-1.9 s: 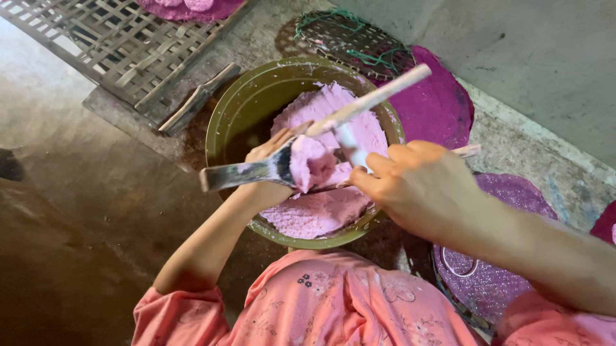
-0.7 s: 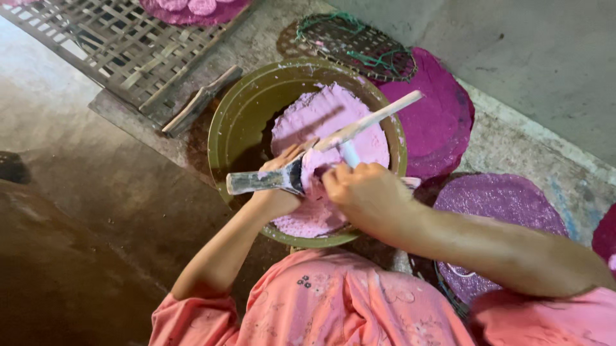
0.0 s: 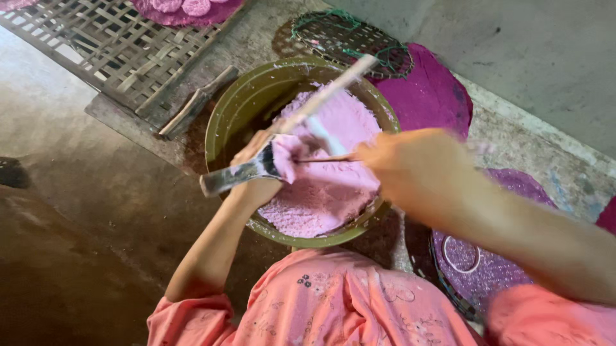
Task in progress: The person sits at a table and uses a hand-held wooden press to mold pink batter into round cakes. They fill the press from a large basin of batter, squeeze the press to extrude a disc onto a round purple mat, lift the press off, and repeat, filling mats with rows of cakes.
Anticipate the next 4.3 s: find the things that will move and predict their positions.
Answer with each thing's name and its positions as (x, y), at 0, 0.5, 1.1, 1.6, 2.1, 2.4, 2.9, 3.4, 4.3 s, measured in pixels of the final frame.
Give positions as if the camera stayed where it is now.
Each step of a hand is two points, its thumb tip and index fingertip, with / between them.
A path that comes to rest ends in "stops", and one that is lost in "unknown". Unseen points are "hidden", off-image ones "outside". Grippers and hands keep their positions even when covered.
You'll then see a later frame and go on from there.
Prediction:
wooden hand press with brass barrel: (279, 154) (289, 157) (262, 123) (231, 106) (401, 200) (459, 266) (588, 287) (557, 296) (535, 243)
flat metal spatula: (337, 160) (390, 159) (309, 176) (311, 186) (303, 194) (298, 199) stops
white ring mold: (461, 253) (461, 253) (461, 253) (461, 253) (461, 253) (461, 253) (461, 253) (461, 253) (490, 252)
left hand: (295, 159)/(297, 147) (310, 168)/(311, 131) (270, 122)/(259, 99) (247, 118)/(215, 83) (365, 233)/(376, 204) (415, 265)/(418, 239) (556, 318)/(573, 287) (503, 197)/(519, 198) (468, 258)/(477, 252)
right hand: (360, 166)/(348, 161) (323, 173)/(324, 163) (331, 182)/(316, 158) (323, 200)/(306, 174) (485, 171)/(428, 123) (537, 311)/(544, 296) outside/(571, 285) outside/(559, 332) (513, 286)/(558, 263)

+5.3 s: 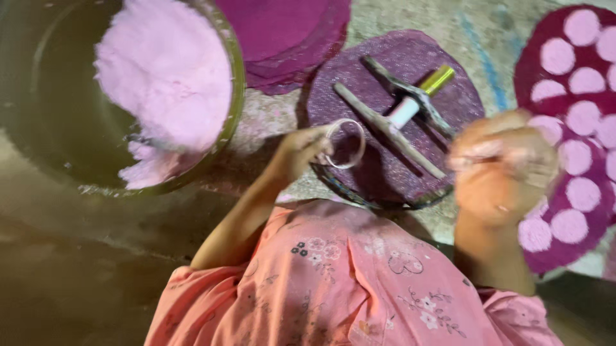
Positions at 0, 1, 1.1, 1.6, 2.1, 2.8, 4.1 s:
wooden hand press with brass barrel: (404, 109) (410, 107) (421, 112) (405, 146) (365, 113) (362, 109) (446, 113)
left hand: (328, 140)/(338, 138) (342, 125)/(341, 103) (328, 79)/(344, 63) (323, 89)/(341, 58) (276, 55)/(299, 52) (297, 30)/(311, 37) (343, 169)/(356, 108)
right hand: (507, 171)/(496, 156) (419, 166)/(455, 115) (432, 179)/(430, 143) (477, 176)/(450, 186) (417, 141)/(409, 181) (405, 135)/(400, 160) (480, 171)/(447, 143)

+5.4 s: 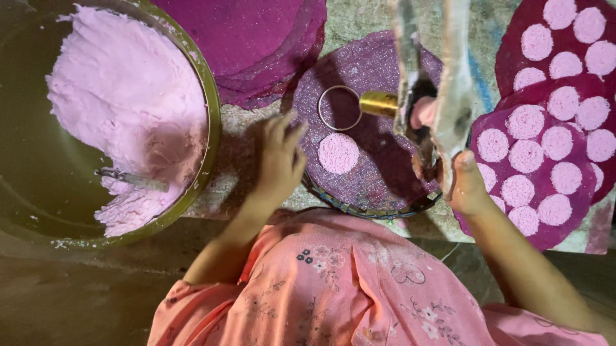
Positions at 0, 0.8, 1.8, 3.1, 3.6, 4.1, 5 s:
wooden hand press with brass barrel: (425, 108) (349, 90) (363, 72) (520, 124) (539, 140) (547, 144) (305, 290)
white ring mold: (340, 108) (340, 108) (340, 108) (338, 107) (341, 106) (338, 100) (370, 66)
left hand: (301, 148)/(307, 118) (240, 10)/(271, 33) outside/(290, 12) (332, 129)/(332, 127) (325, 106)/(338, 101) (351, 122)/(321, 63) (295, 280)/(306, 263)
right hand: (473, 159)/(428, 132) (381, 103)/(391, 132) (384, 84)/(401, 102) (518, 183)/(475, 159) (533, 195)/(493, 168) (539, 196)/(496, 173) (375, 319)/(380, 269)

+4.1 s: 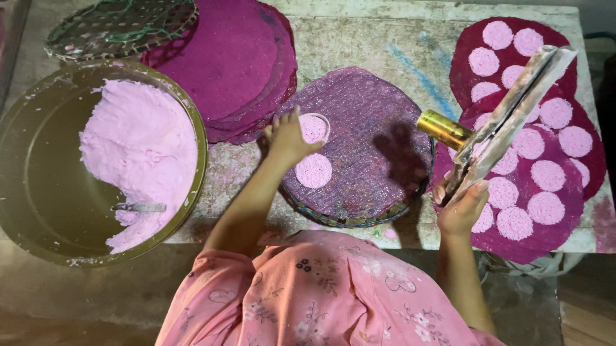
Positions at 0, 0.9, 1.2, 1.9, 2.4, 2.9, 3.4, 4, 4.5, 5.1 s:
wooden hand press with brass barrel: (486, 137) (261, 274) (173, 271) (10, 215) (2, 220) outside outside (66, 192) (64, 185) (53, 192)
flat metal spatula: (139, 208) (139, 208) (139, 208) (103, 210) (86, 188) (117, 209) (85, 184) (51, 198) (42, 190) outside
white ring mold: (312, 130) (333, 98) stops
left hand: (323, 146)/(292, 101) (259, 272)/(271, 258) (160, 238)/(169, 229) (48, 219)/(33, 210) (31, 216)/outside (29, 218)/outside outside (79, 189)/(74, 180) (72, 186)/(60, 164) (66, 192)/(64, 180)
right hand: (489, 184)/(454, 172) (306, 280)/(323, 247) (231, 262)/(261, 246) (139, 209)/(136, 199) (103, 176)/(102, 171) (137, 205)/(150, 195) (112, 181)/(108, 174) (75, 198)/(68, 193) (80, 177)/(85, 174) (37, 190)/(29, 184)

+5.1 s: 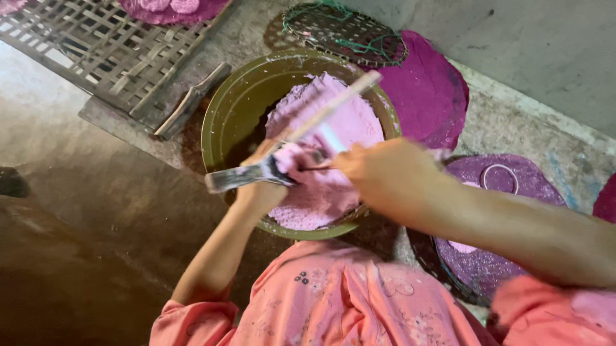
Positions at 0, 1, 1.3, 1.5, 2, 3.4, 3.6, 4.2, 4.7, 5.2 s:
wooden hand press with brass barrel: (284, 159) (291, 155) (236, 121) (258, 131) (277, 157) (231, 113) (199, 104) (415, 227) (529, 268) outside
flat metal spatula: (327, 166) (390, 159) (311, 158) (308, 151) (324, 166) (310, 169) (298, 193) (304, 197) (310, 201) (310, 201)
left hand: (293, 164)/(297, 154) (302, 164)/(308, 149) (256, 151)/(249, 134) (278, 151)/(272, 142) (292, 161)/(291, 148) (240, 128)/(200, 91) (224, 123)/(203, 101) (394, 239)/(397, 205) (517, 288)/(531, 263) (494, 165)/(490, 153)
right hand: (351, 172)/(341, 163) (327, 170)/(323, 156) (374, 159)/(355, 146) (357, 163)/(342, 146) (374, 177)/(360, 167) (325, 185)/(310, 163) (319, 191)/(305, 165) (485, 249)/(508, 220) (601, 341)/outside outside/(609, 308)

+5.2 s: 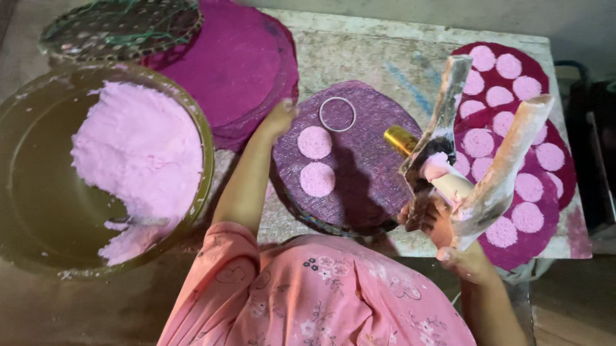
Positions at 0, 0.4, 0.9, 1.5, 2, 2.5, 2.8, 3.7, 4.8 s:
wooden hand press with brass barrel: (443, 175) (435, 168) (406, 158) (345, 162) (338, 129) (332, 132) (327, 119) (325, 117) (438, 144)
white ring mold: (337, 113) (337, 113) (313, 153) (307, 144) (307, 144) (307, 144) (307, 144) (307, 144) (314, 149)
left hand: (308, 103)/(307, 91) (299, 172)/(288, 153) (316, 184)/(314, 170) (273, 112)/(299, 79) (270, 86)/(279, 77) (270, 89)/(279, 87) (266, 62)/(276, 65) (266, 64)/(280, 65) (314, 165)/(327, 154)
right hand: (440, 255)/(417, 198) (431, 240)/(411, 190) (406, 223)/(392, 181) (411, 197)/(383, 200) (384, 137)/(371, 155) (366, 146)/(371, 183) (358, 138)/(360, 164) (358, 141)/(362, 160) (448, 193)/(431, 155)

